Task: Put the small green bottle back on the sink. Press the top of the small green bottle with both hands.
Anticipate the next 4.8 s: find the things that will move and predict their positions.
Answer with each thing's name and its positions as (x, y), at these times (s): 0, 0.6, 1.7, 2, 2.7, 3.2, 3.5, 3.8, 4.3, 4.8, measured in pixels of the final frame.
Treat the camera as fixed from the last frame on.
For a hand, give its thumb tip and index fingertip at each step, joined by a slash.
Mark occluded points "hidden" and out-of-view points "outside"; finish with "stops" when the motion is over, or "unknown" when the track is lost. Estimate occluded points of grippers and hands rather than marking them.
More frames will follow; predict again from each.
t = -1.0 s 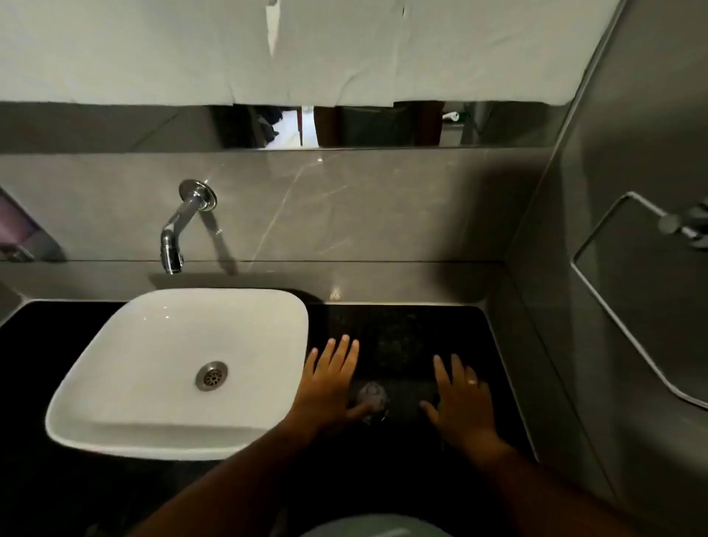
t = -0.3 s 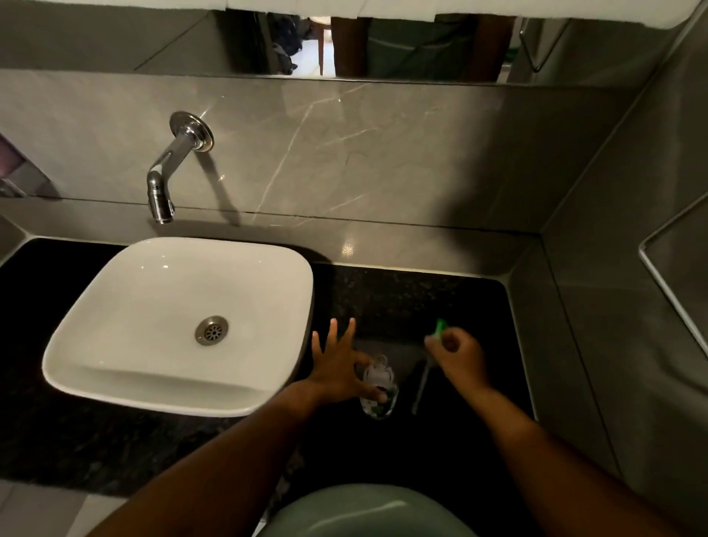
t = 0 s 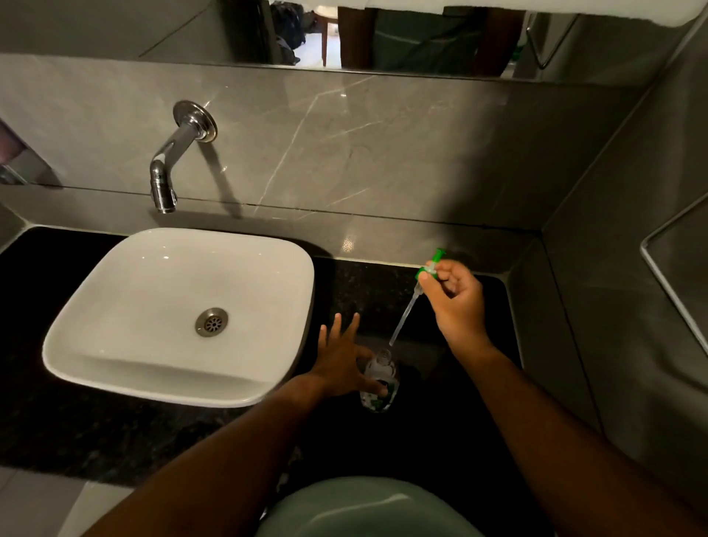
green pump cap with tube: (428, 271) (419, 276) (388, 349) (395, 347) (388, 342) (392, 347) stops
left hand: (387, 391)/(374, 365) (389, 393)/(375, 363) (391, 387)/(383, 359) (397, 389)/(382, 360) (398, 387)/(384, 354) (396, 390)/(379, 367) (397, 389)/(385, 357) (400, 389)/(384, 358) (401, 389)/(385, 364) (400, 386)/(381, 363)
right hand: (421, 275)/(430, 268) (411, 284)/(420, 271) (376, 367)/(401, 322) (376, 357)/(409, 318) (387, 356)/(401, 322) (382, 360)/(405, 316) (378, 360)/(401, 325) (376, 355)/(405, 326) (379, 365)/(406, 319) (389, 357)/(406, 318)

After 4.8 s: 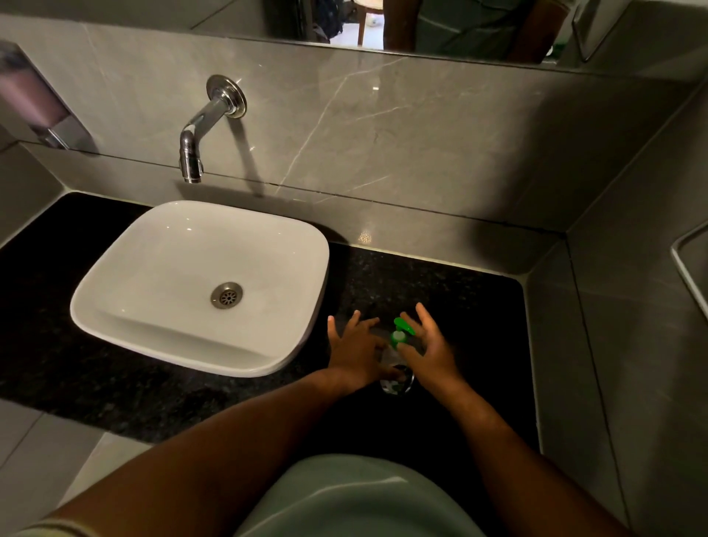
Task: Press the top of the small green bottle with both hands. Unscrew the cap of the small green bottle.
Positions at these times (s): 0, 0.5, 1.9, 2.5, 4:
small clear plastic bottle: (396, 371) (396, 371) (393, 369) (397, 356) (393, 353)
left hand: (403, 374)/(387, 351) (403, 375)/(387, 353) (400, 366)/(390, 346) (403, 368)/(395, 337) (402, 371)/(396, 333)
right hand: (395, 345)/(416, 308) (400, 347)/(410, 308) (385, 342)/(407, 312) (411, 351)/(407, 310) (394, 332)/(406, 346)

